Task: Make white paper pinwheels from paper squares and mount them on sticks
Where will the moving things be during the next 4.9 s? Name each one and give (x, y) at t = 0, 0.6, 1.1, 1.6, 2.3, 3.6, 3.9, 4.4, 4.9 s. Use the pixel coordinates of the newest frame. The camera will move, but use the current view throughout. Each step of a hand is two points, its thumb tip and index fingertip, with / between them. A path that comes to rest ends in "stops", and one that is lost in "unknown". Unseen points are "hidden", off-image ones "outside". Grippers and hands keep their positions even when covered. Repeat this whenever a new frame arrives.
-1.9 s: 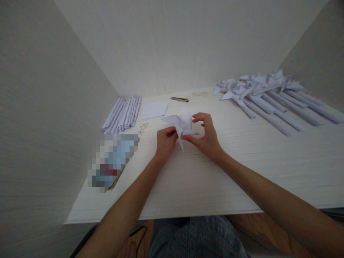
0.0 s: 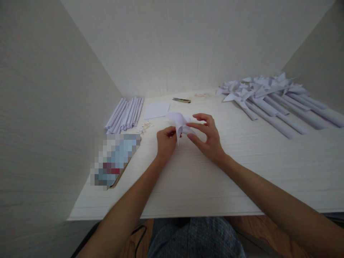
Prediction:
white paper pinwheel head: (182, 125) (181, 126) (184, 126) (186, 133) (193, 125) (194, 123) (195, 122) (202, 118) (206, 116)
rolled white paper stick: hidden hidden hidden hidden hidden hidden hidden (166, 108) (185, 135)
left hand: (179, 131)/(184, 133) (183, 133)/(186, 134) (183, 131)/(185, 133) (187, 137)/(191, 139) (180, 132)/(181, 129) (139, 112)/(141, 111) (143, 108)/(140, 107) (165, 108)/(167, 109) (188, 136)/(187, 123)
right hand: (188, 134)/(185, 127) (187, 136)/(183, 132) (195, 125)/(198, 119) (187, 136)/(189, 132) (192, 128)/(194, 125) (193, 125)/(195, 122) (194, 125)/(195, 121) (200, 121)/(203, 118) (203, 120)/(206, 118)

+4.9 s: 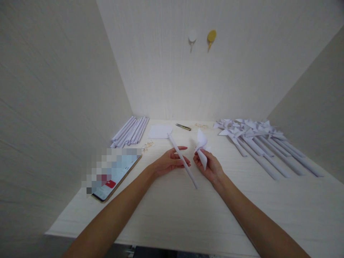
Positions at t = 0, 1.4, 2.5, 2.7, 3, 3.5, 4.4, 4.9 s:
white paper pinwheel head: (202, 147) (200, 150) (200, 151) (200, 150) (198, 153) (194, 154) (196, 149) (184, 140)
rolled white paper stick: (183, 161) (181, 176) (180, 190) (177, 185) (175, 188) (174, 190) (177, 182) (185, 177)
left hand: (185, 162)/(186, 149) (185, 158)/(186, 150) (194, 176)/(196, 163) (194, 174)/(197, 164) (190, 173)/(196, 166) (190, 171)/(186, 171) (194, 164)/(194, 169) (188, 155)/(187, 156)
right hand: (199, 149)/(202, 148) (198, 151)/(202, 149) (200, 153)/(203, 152) (199, 153)/(202, 152) (197, 154)/(201, 154) (195, 154)/(199, 153) (198, 150)/(201, 148) (209, 143)/(208, 147)

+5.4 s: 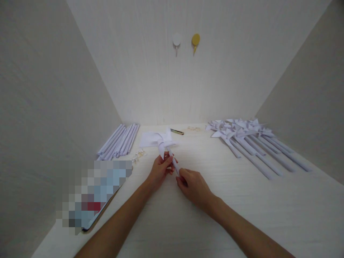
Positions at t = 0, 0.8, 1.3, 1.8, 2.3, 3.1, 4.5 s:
white paper pinwheel head: (163, 141) (158, 139) (222, 127) (213, 139) (213, 139) (219, 137) (216, 137)
rolled white paper stick: (176, 168) (178, 156) (243, 149) (233, 159) (231, 157) (235, 152) (232, 152)
left hand: (175, 157)/(173, 157) (177, 160)/(175, 156) (178, 163)/(176, 160) (179, 164)/(177, 161) stops
right hand: (179, 179)/(181, 184) (187, 165)/(185, 162) (252, 162)/(251, 160) (244, 171)/(241, 169) (238, 165)/(236, 163) (244, 162)/(242, 160) (241, 161)/(240, 160)

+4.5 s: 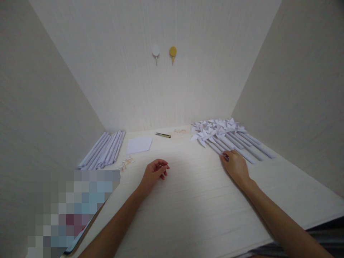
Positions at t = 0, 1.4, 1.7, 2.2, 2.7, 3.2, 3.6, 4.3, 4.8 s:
white paper square: (139, 145) (139, 145) (139, 145) (139, 145) (139, 145) (141, 140) (147, 129) (172, 189) (163, 185)
left hand: (168, 166)/(167, 165) (163, 161)/(164, 169) (163, 160)/(165, 168) (149, 145)/(152, 145) (151, 145)/(144, 143) (147, 144)/(144, 145) (145, 125)/(144, 128) (165, 173)/(162, 178) (158, 164)/(158, 172)
right hand: (222, 156)/(222, 156) (169, 159)/(171, 166) (170, 159)/(171, 166) (170, 158)/(170, 166) (169, 156)/(169, 165) (168, 156)/(169, 164) (172, 153)/(172, 161) (173, 169)/(177, 172) (173, 167)/(181, 169)

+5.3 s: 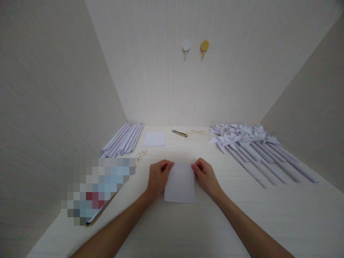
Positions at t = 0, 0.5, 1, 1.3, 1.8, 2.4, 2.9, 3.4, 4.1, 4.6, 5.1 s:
white paper square: (180, 182) (178, 180) (178, 178) (175, 177) (173, 178) (181, 162) (181, 164) (176, 165) (181, 175) (182, 183) (182, 182)
left hand: (173, 162)/(173, 169) (169, 160)/(168, 167) (169, 159)/(169, 166) (168, 157)/(167, 164) (175, 163)/(173, 169) (162, 150)/(174, 155) (186, 169)/(182, 162) (179, 163)/(178, 166) (185, 172)/(186, 174) (188, 177)/(185, 184) (187, 175)/(182, 187)
right hand: (191, 165)/(195, 170) (192, 162)/(192, 165) (192, 165)/(191, 163) (187, 179)/(184, 175) (184, 179)/(187, 180) (190, 165)/(193, 170) (178, 177)/(180, 181) (172, 192)/(173, 190) (191, 169)/(187, 154) (189, 171)/(186, 169) (187, 168)/(186, 173)

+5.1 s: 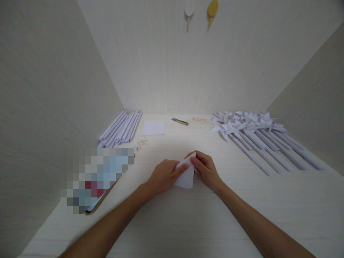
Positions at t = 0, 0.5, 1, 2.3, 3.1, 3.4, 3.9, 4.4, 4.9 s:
white paper square: (186, 173) (186, 177) (185, 178) (191, 179) (193, 176) (193, 176) (195, 172) stops
left hand: (189, 165)/(183, 176) (189, 165)/(176, 180) (188, 163)/(177, 180) (192, 165)/(186, 182) (192, 162)/(185, 180) (191, 162)/(183, 180) (186, 159)/(180, 184) stops
right hand: (190, 157)/(188, 163) (189, 157)/(189, 160) (190, 158)/(188, 159) (194, 153)/(192, 156) (194, 151)/(192, 156) (194, 151)/(193, 156) (198, 148)/(198, 153) stops

